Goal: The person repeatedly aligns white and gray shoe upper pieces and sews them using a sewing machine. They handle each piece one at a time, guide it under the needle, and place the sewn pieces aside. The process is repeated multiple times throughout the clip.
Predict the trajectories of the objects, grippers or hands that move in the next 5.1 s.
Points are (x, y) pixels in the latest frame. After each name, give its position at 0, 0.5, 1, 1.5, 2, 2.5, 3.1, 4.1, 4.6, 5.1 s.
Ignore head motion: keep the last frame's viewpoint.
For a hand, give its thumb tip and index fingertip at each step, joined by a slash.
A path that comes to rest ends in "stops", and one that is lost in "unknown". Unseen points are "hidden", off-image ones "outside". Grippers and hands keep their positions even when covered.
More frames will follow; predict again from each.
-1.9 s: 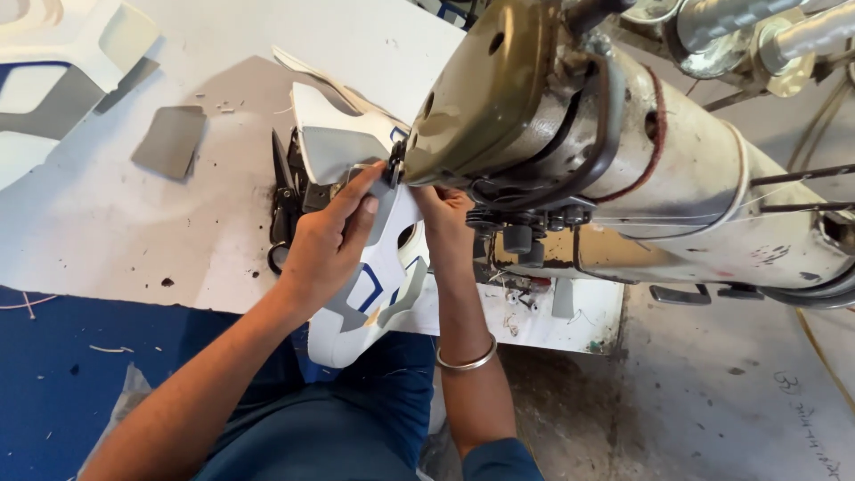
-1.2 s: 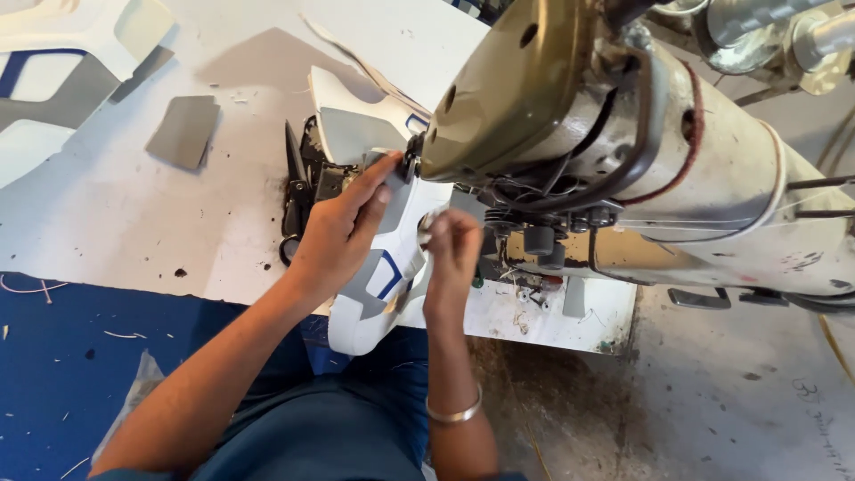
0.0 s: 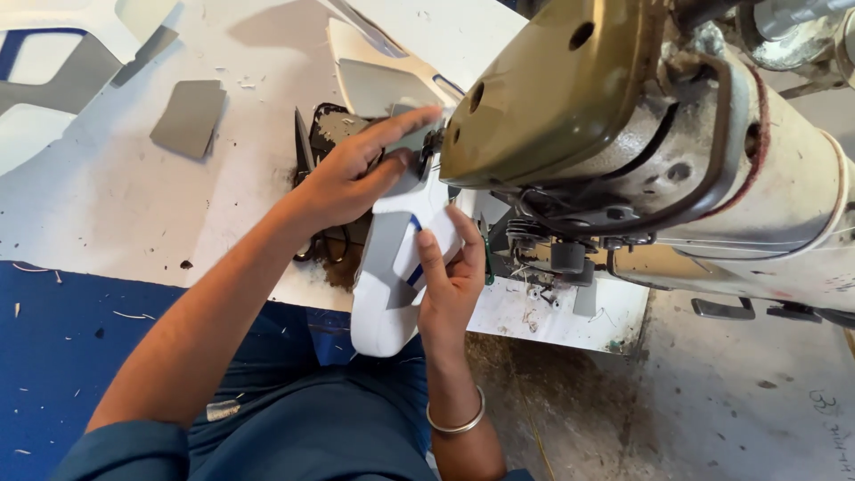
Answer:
white and gray shoe upper: (412, 214) (435, 189) (427, 158) (386, 125) (386, 125) (386, 125) (379, 135) (359, 152) stops
white and gray shoe upper: (387, 69) (387, 69) (387, 69) (300, 40) (141, 3) outside hidden hidden hidden hidden
black scissors: (306, 180) (306, 180) (306, 180) (306, 180) (305, 240) (295, 198) (345, 289) (319, 257) (278, 236) (235, 262)
gray patch: (188, 118) (188, 118) (188, 118) (188, 118) (188, 118) (188, 118) (188, 118) (188, 118) (194, 129) (321, 305)
left hand: (405, 159)/(433, 111) (406, 181)/(393, 115) (410, 150)/(376, 96) (284, 85)/(269, 54) (337, 59)/(331, 1) (270, 73)/(261, 52) (354, 104)/(340, 61) (271, 199)/(275, 190) (194, 158)/(150, 135) (260, 278)/(261, 262)
right hand: (427, 237)/(449, 209) (472, 205)/(483, 191) (490, 183)/(503, 165) (326, 247)/(345, 234) (324, 270)/(333, 283) (318, 230)/(317, 241) (416, 328)/(355, 325) (349, 295)/(344, 303) (292, 267)/(318, 253) (310, 312)/(310, 295)

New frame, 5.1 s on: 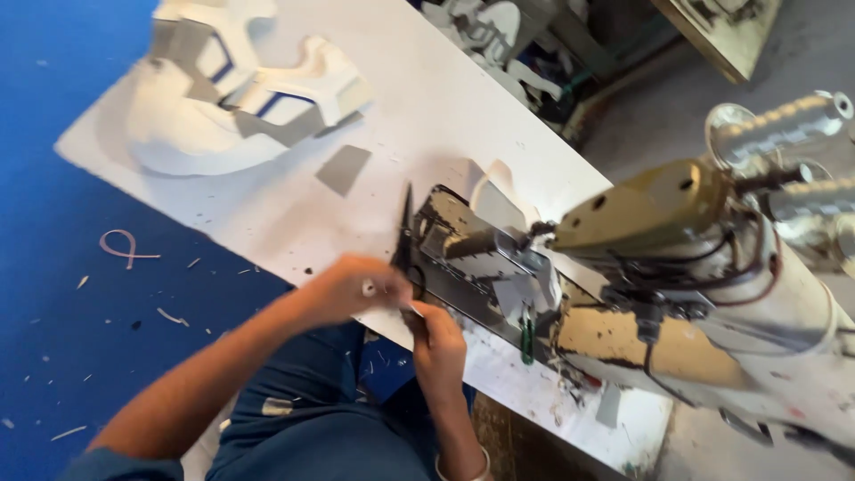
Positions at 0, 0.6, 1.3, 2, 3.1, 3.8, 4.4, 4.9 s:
gray patch: (412, 318) (431, 368) (443, 375) (507, 368) (399, 317) (392, 318) (380, 330) (375, 358)
white and gray shoe upper: (240, 100) (256, 98) (270, 96) (412, 321) (409, 353) (401, 350) (396, 358) (394, 376)
left hand: (390, 276)/(395, 265) (246, 96)/(168, 13) (261, 102)/(194, 30) (383, 325)/(379, 300) (370, 332)/(386, 316) (364, 335)/(381, 315) (369, 350)/(380, 336) (363, 384)/(376, 369)
right hand: (412, 316)/(420, 302) (431, 368)/(427, 364) (441, 375)/(441, 367) (505, 372)/(503, 368) (408, 341)/(411, 324) (401, 340)/(405, 331) (390, 348)/(420, 330) (386, 388)/(401, 373)

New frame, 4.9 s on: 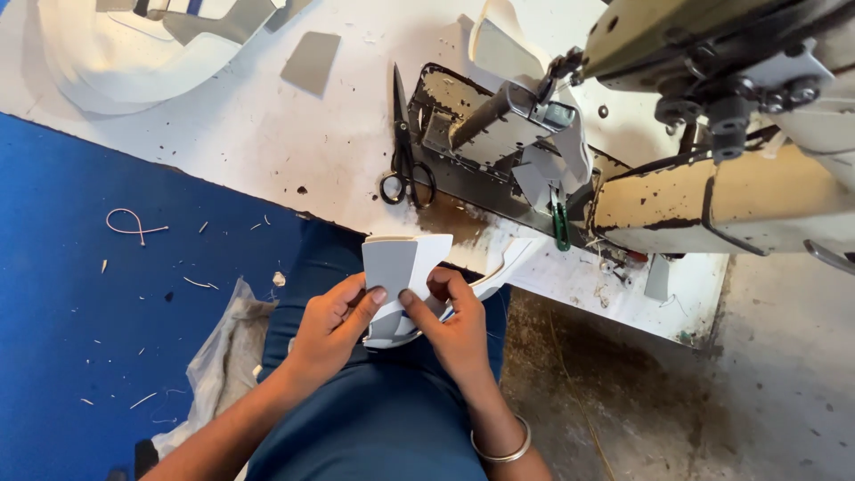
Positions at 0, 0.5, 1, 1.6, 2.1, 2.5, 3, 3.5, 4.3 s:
white and gray shoe upper: (514, 56) (514, 56) (514, 56) (514, 56) (514, 56) (514, 56) (514, 56) (514, 56) (489, 11)
black scissors: (403, 144) (403, 144) (403, 144) (403, 144) (403, 144) (403, 144) (403, 144) (403, 144) (430, 145)
gray patch: (389, 270) (434, 321) (513, 220) (551, 92) (553, 78) (568, 59) (541, 84) (524, 80) (545, 31)
white and gray shoe upper: (417, 291) (464, 337) (539, 245) (566, 118) (558, 111) (569, 108) (579, 120) (559, 98) (584, 27)
left hand: (380, 296)/(392, 280) (436, 321)/(430, 273) (512, 230)/(528, 204) (555, 104)/(566, 84) (541, 111)/(555, 77) (554, 91)/(573, 54) (566, 107)/(580, 70) (561, 82)/(566, 33) outside
right hand: (406, 297)/(420, 281) (441, 346)/(461, 336) (499, 270)/(520, 260) (545, 150)/(560, 128) (545, 155)/(575, 137) (563, 147)/(578, 132) (601, 159)/(618, 143) (599, 160)/(622, 141) (427, 170)/(441, 171)

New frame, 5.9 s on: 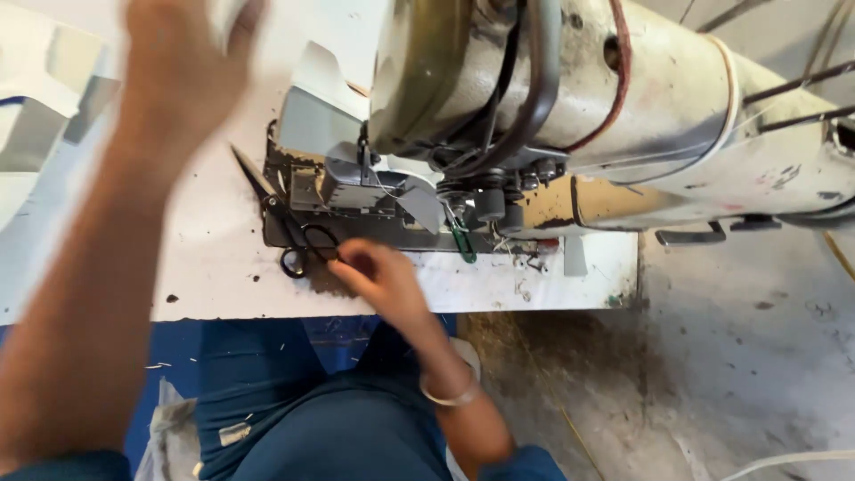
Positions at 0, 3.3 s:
right hand: (339, 268)/(347, 252) outside

